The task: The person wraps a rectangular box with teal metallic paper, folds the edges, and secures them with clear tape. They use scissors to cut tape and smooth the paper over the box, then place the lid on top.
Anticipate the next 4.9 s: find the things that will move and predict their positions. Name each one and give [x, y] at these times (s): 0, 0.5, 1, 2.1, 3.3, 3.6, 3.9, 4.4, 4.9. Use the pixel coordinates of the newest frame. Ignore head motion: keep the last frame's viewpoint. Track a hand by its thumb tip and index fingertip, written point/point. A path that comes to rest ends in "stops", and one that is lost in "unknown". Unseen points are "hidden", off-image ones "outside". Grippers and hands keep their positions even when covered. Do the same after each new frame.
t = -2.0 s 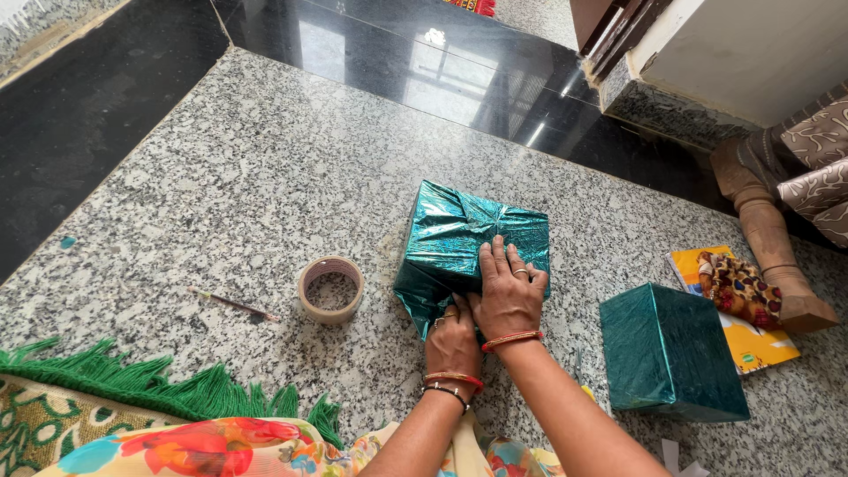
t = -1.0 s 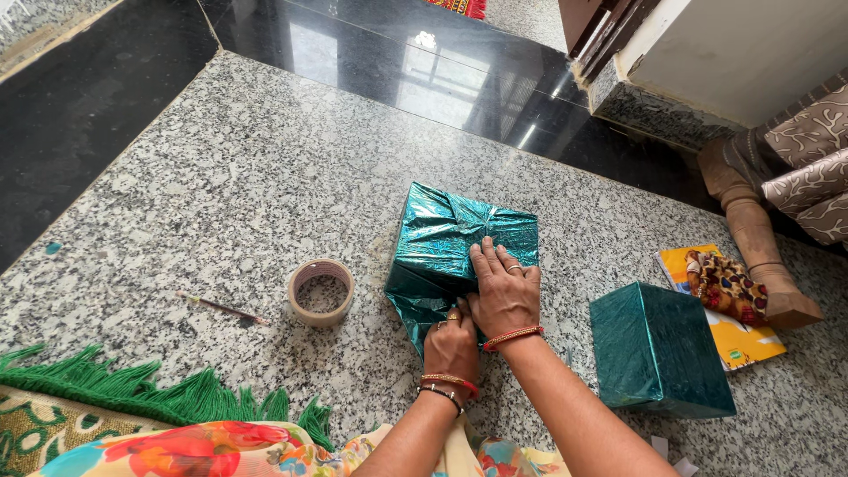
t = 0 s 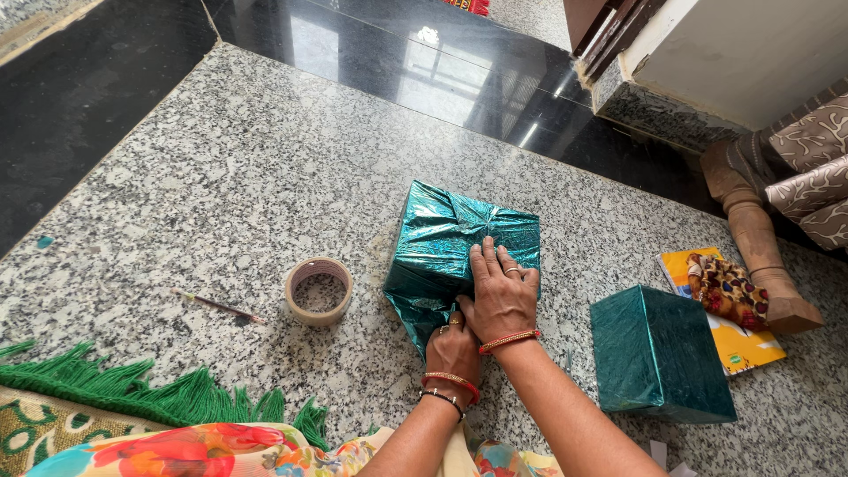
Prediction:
left hand: [469, 338]/[468, 323] [453, 298]/[446, 248] [455, 268]/[449, 240] [445, 296]/[442, 247] [452, 269]/[447, 255] [454, 263]/[447, 256] [457, 260]/[448, 253] [451, 265]/[447, 250] [451, 264]/[444, 256]
right hand: [461, 301]/[476, 245] [465, 298]/[476, 246] [485, 288]/[477, 246] [411, 392]/[419, 392] [426, 389]/[432, 393] [428, 402]/[428, 398] [433, 412]/[444, 418] [410, 357]/[411, 327] [420, 353]/[416, 310]

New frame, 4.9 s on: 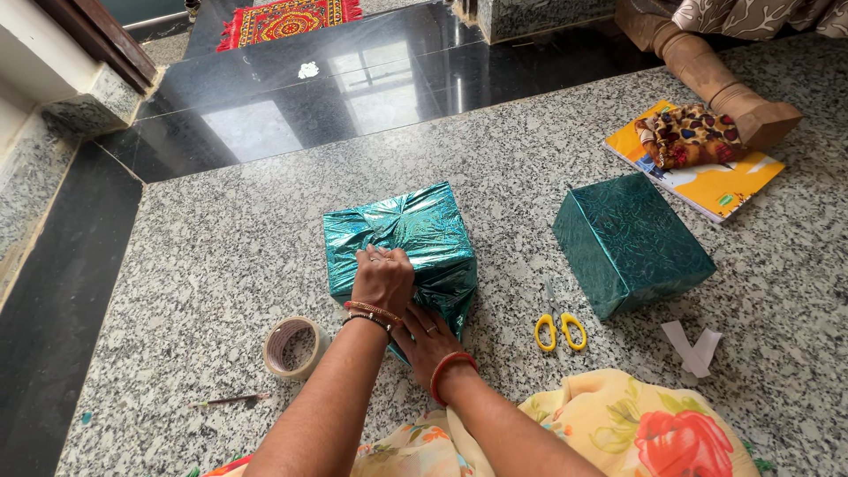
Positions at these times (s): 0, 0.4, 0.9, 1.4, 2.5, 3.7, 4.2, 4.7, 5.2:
box in crinkled teal foil wrapping paper: [400, 249] [398, 248] [399, 249] [400, 245] [400, 249] [398, 251] [398, 250] [397, 250] [408, 274]
left hand: [396, 262]/[386, 259] [396, 260]/[385, 255] [396, 260]/[385, 253] [392, 260]/[384, 255] [396, 262]/[388, 261] [398, 267]/[385, 261] [401, 271]/[384, 267] [403, 271]/[386, 264] [405, 286]/[397, 294]
right hand: [414, 348]/[391, 315] [411, 348]/[413, 310] [414, 340]/[417, 313] [414, 338]/[415, 299] [443, 374]/[444, 377] [425, 387]/[437, 388] [433, 371]/[437, 379] [445, 383]/[455, 374] [447, 393]/[448, 392]

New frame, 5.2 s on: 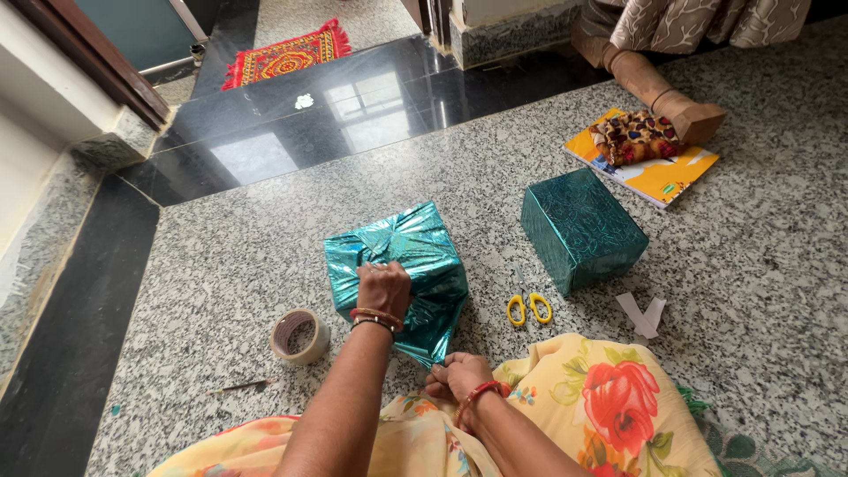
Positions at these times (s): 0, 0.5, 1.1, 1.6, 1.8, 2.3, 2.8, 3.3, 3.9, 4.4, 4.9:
left hand: [394, 275]/[388, 282] [402, 290]/[391, 286] [398, 291]/[390, 294] [399, 289]/[390, 290] [399, 287]/[390, 291] [398, 291]/[390, 292] [402, 286]/[393, 292] [404, 297]/[384, 299] [367, 300]/[375, 281] [400, 296]/[380, 296] [393, 286]/[377, 295]
right hand: [435, 366]/[436, 366] [430, 351]/[435, 353] [427, 328]/[435, 325] [442, 330]/[425, 310] [428, 328]/[422, 323] [422, 308]/[418, 306] [422, 302]/[415, 300] [418, 301]/[412, 284] [412, 285]/[410, 282] [415, 281]/[409, 280] [439, 268]/[434, 257]

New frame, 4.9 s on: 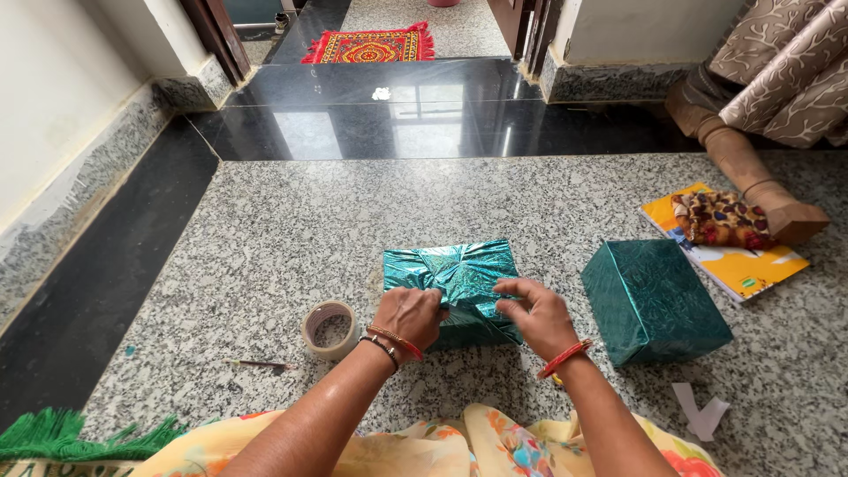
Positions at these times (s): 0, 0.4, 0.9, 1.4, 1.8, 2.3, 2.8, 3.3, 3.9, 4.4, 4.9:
left hand: [447, 310]/[428, 315] [452, 309]/[433, 316] [453, 307]/[438, 314] [444, 299]/[431, 304] [469, 354]/[452, 338] [484, 366]/[457, 314] [456, 317]/[437, 309] [445, 315]/[436, 314] [446, 311]/[437, 315] [471, 334]/[462, 311] [484, 390]/[466, 311]
right hand: [499, 304]/[496, 291] [478, 319]/[484, 311] [473, 312]/[483, 312] [473, 306]/[484, 310] [473, 306]/[483, 309] [473, 306]/[484, 310] [480, 307]/[486, 309] [471, 318]/[483, 308] [469, 309]/[481, 308] [467, 306]/[481, 309] [503, 272]/[503, 276]

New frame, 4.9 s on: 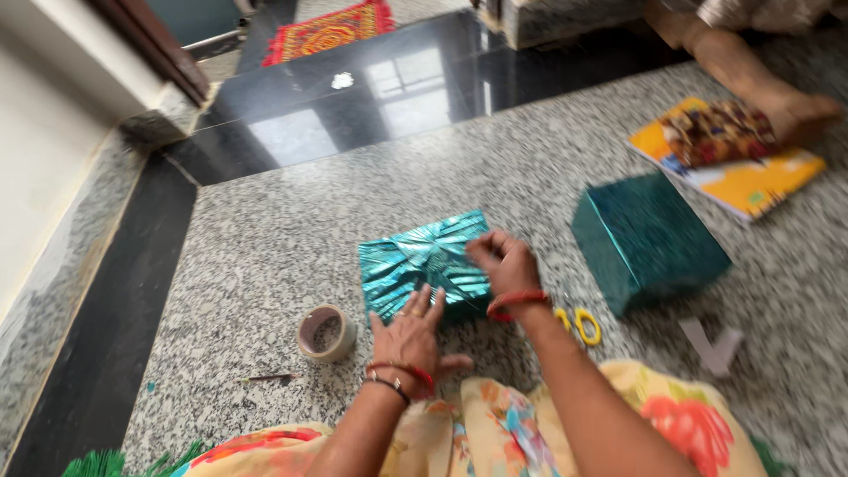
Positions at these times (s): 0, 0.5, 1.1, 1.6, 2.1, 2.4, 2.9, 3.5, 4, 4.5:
box in crinkled teal foil wrapping paper: [427, 269] [444, 276] [444, 275] [442, 274] [435, 284] [437, 284] [440, 286] [442, 281] [439, 277] [435, 281]
left hand: [465, 364]/[439, 289] [403, 328]/[449, 295] [414, 323]/[445, 293] [405, 334]/[451, 293] [415, 314]/[443, 281] [421, 309]/[446, 276] [425, 309]/[444, 278] [430, 306]/[443, 280] [430, 324]/[443, 293] [427, 327]/[439, 290]
right hand: [469, 244]/[471, 248] [607, 209]/[598, 219] [576, 221]/[571, 234] [563, 227]/[559, 237] [509, 258]/[510, 263] [442, 308]/[445, 312] [416, 380]/[390, 345] [472, 373]/[467, 316] [465, 316]/[469, 297] [460, 329]/[445, 294]

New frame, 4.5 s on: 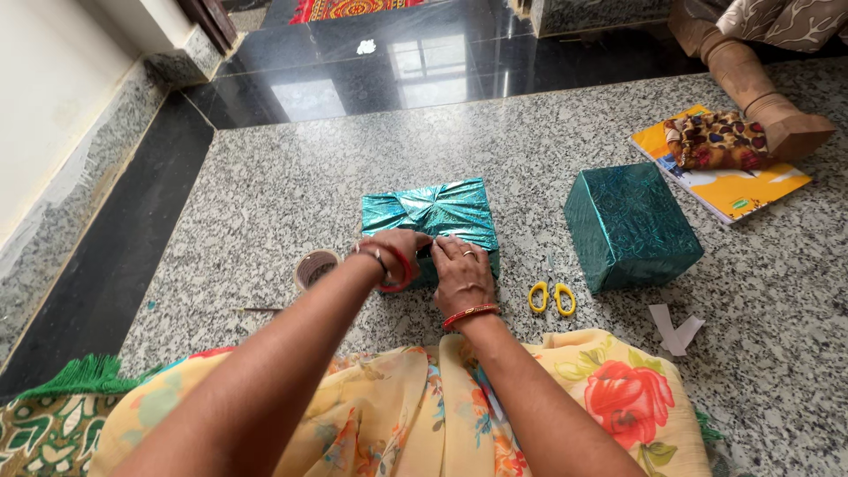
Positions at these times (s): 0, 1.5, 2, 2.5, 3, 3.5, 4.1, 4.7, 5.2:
box in crinkled teal foil wrapping paper: [428, 229] [431, 224] [423, 218] [428, 226] [429, 221] [426, 229] [398, 234] [327, 252] [327, 252]
smooth teal patterned box lid: [631, 227] [631, 227] [631, 227] [631, 227] [622, 224] [581, 201] [467, 192] [482, 199] [482, 199]
left hand: [414, 270]/[430, 241] [450, 280]/[437, 242] [461, 285]/[437, 243] [463, 302]/[438, 239] [456, 296]/[431, 236] [441, 293]/[419, 240] [417, 278]/[419, 254] [257, 239]/[244, 229] [180, 223]/[192, 219]
right hand: [445, 276]/[436, 241] [454, 246]/[442, 236] [427, 237]/[425, 233] [517, 204]/[525, 182] [590, 240]/[673, 185] [553, 220]/[647, 163] [424, 216]/[491, 154] [370, 227]/[382, 188] [322, 295]/[319, 283]

